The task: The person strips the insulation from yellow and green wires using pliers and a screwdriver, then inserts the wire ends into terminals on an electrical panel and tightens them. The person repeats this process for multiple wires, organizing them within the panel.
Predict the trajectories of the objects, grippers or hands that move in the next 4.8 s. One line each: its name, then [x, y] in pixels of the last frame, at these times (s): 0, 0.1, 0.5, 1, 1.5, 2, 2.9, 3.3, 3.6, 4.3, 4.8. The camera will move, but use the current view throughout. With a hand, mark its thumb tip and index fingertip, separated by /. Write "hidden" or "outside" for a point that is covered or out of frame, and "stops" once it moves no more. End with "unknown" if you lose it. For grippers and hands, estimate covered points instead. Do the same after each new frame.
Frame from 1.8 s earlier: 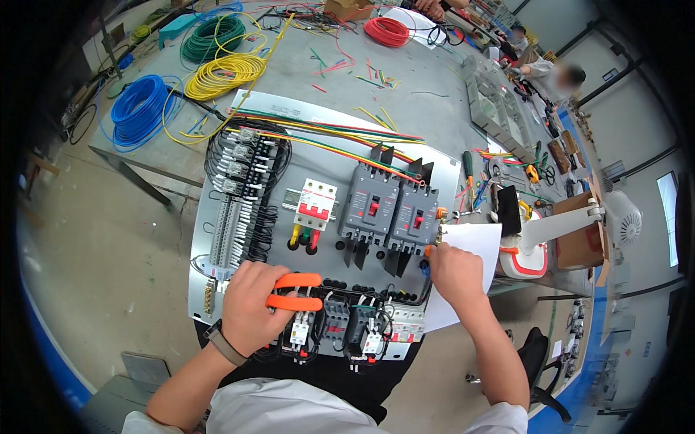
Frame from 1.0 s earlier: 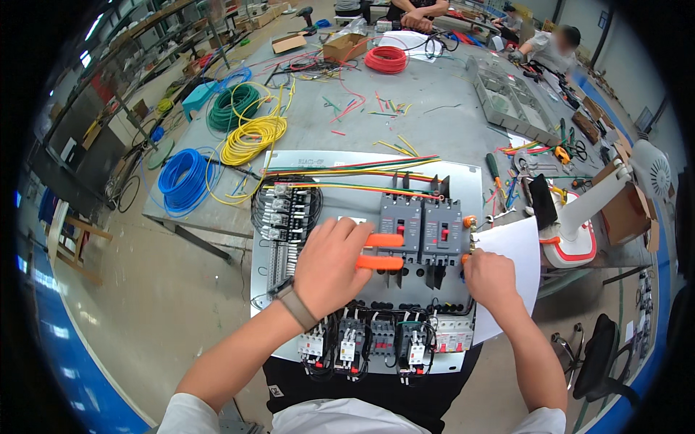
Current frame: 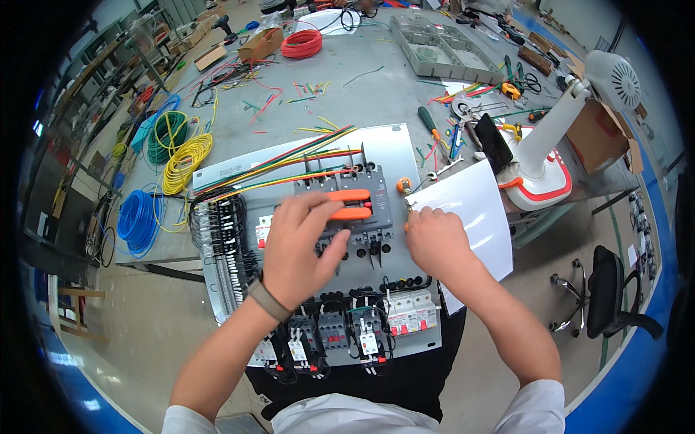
small silver wrench: [445, 168] [445, 168] [445, 168] [445, 168] [445, 168] [445, 168] [447, 171] [443, 157] [450, 172] [440, 229] [435, 227]
left hand: [341, 238]/[337, 205] [367, 268]/[369, 248] [431, 280]/[418, 251] [429, 238]/[431, 245] [431, 237]/[435, 241] [431, 240]/[434, 243] [431, 238]/[428, 251] stops
right hand: [416, 231]/[422, 230] [419, 231]/[424, 231] [427, 232]/[439, 230] [425, 231]/[435, 229] [426, 228]/[435, 226] [425, 229]/[437, 230] [452, 175]/[445, 167] [450, 162]/[447, 154] [456, 188]/[452, 183] [446, 229]/[443, 231] [441, 228]/[441, 229]

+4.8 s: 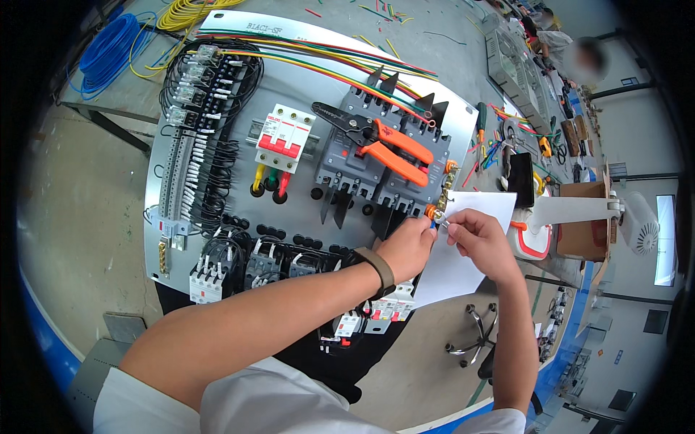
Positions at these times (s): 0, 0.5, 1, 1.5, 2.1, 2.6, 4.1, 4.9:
right hand: [451, 227]/[448, 227] [443, 236]/[442, 230] [450, 230]/[446, 225] [448, 237]/[444, 228] [436, 237]/[435, 230] [454, 226]/[451, 223] [453, 238]/[449, 232] [454, 224]/[449, 222]

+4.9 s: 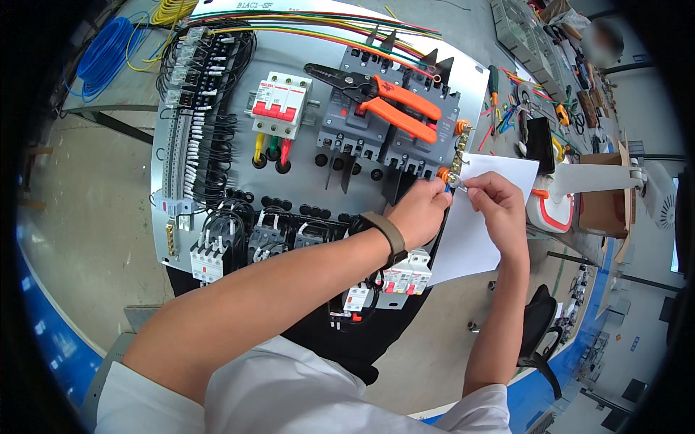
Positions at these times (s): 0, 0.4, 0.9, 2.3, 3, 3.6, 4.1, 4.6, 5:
small silver wrench: [463, 186] [459, 190] [454, 193] [462, 184] [460, 185] [477, 183] [517, 229] [524, 189] hidden
left hand: [450, 193]/[442, 207] [449, 196]/[441, 206] [446, 193]/[440, 205] [452, 193]/[444, 206] [448, 191]/[441, 204] [442, 186]/[437, 206] [437, 191]/[430, 210] [433, 192]/[429, 209] [436, 169]/[432, 203]
right hand: [471, 190]/[466, 187] [466, 195]/[462, 190] [460, 198]/[459, 186] [461, 188]/[473, 189] [457, 189]/[467, 195] [478, 192]/[488, 197] [511, 244]/[519, 231] [526, 200]/[526, 189] [499, 253]/[502, 243]

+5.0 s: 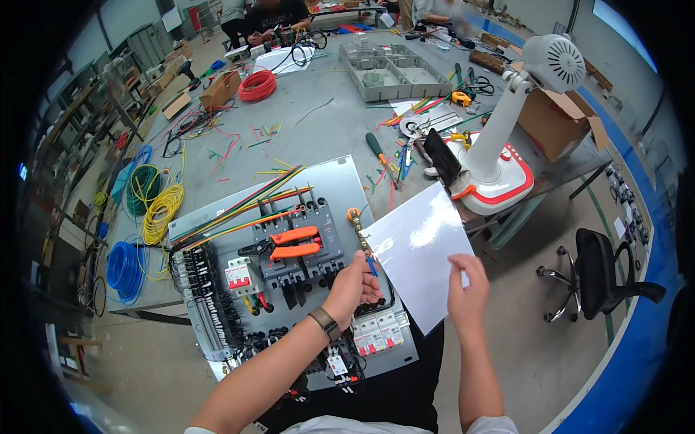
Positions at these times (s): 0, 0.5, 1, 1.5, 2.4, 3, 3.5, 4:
left hand: [360, 252]/[380, 272] [359, 261]/[376, 275] [371, 266]/[382, 285] [382, 282]/[386, 278] [255, 377]/[247, 364] [247, 377]/[247, 365] [263, 407]/[269, 411] [273, 405]/[278, 405]
right hand: [458, 268]/[454, 259] [393, 283]/[390, 276] [383, 271]/[382, 271] [393, 267]/[393, 268] [345, 248]/[345, 242] [452, 221]/[452, 209] [465, 134]/[460, 126] [474, 137]/[473, 132]

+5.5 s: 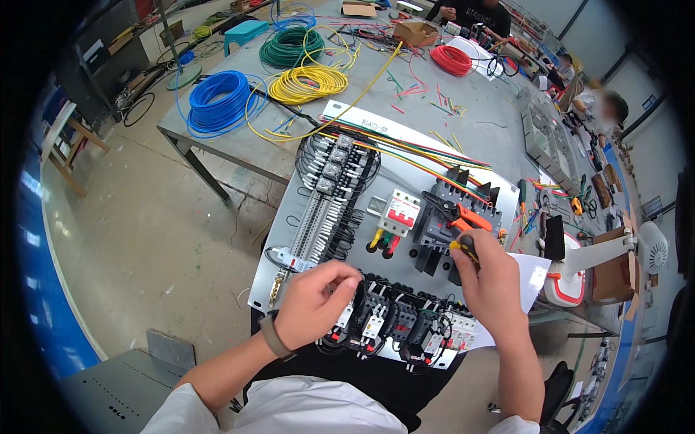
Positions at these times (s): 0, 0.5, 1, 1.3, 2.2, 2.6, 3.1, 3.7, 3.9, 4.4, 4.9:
black and yellow screwdriver: [460, 245] [459, 245] [449, 258] [448, 241] [444, 250] [429, 248] [441, 252] [446, 247] [450, 247] [443, 240] [443, 239]
left hand: [352, 284]/[355, 281] [438, 256]/[451, 240] [429, 259]/[438, 250] [430, 259]/[439, 249] [427, 248]/[423, 245] [422, 252]/[428, 239] [424, 249]/[427, 239] [426, 245]/[429, 233] [432, 249]/[437, 237] [426, 244]/[423, 238] [423, 244]/[422, 237]
right hand: [458, 254]/[467, 242] [454, 252]/[459, 240] [454, 272]/[453, 256] [461, 267]/[449, 255] [437, 269]/[445, 251] [429, 248]/[436, 241] [423, 251]/[433, 245] [428, 246]/[436, 238] [435, 245]/[442, 239] [431, 247]/[438, 241] [429, 246]/[437, 238]

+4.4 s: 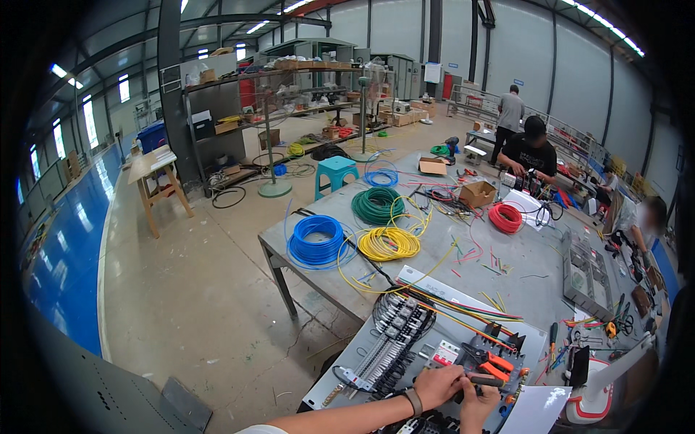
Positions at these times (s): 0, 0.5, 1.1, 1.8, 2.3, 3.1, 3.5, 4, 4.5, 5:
black and yellow screwdriver: [474, 378] [474, 377] [480, 378] [458, 388] [463, 391] [476, 406] outside outside hidden hidden
left hand: [460, 381]/[459, 376] [459, 380]/[459, 375] [464, 380]/[461, 377] [446, 371]/[448, 376] [438, 371]/[447, 377] [442, 378]/[452, 382] [449, 390]/[459, 391] [399, 306]/[402, 304] [395, 283]/[394, 277] [395, 286]/[398, 282]
right hand: [463, 382]/[469, 378] [461, 381]/[469, 376] [466, 379]/[471, 376] [451, 382]/[457, 376] [456, 383]/[456, 375] [460, 389]/[457, 386] [462, 404]/[457, 395] [466, 431]/[463, 418] [462, 428]/[462, 417] [462, 427]/[462, 416]

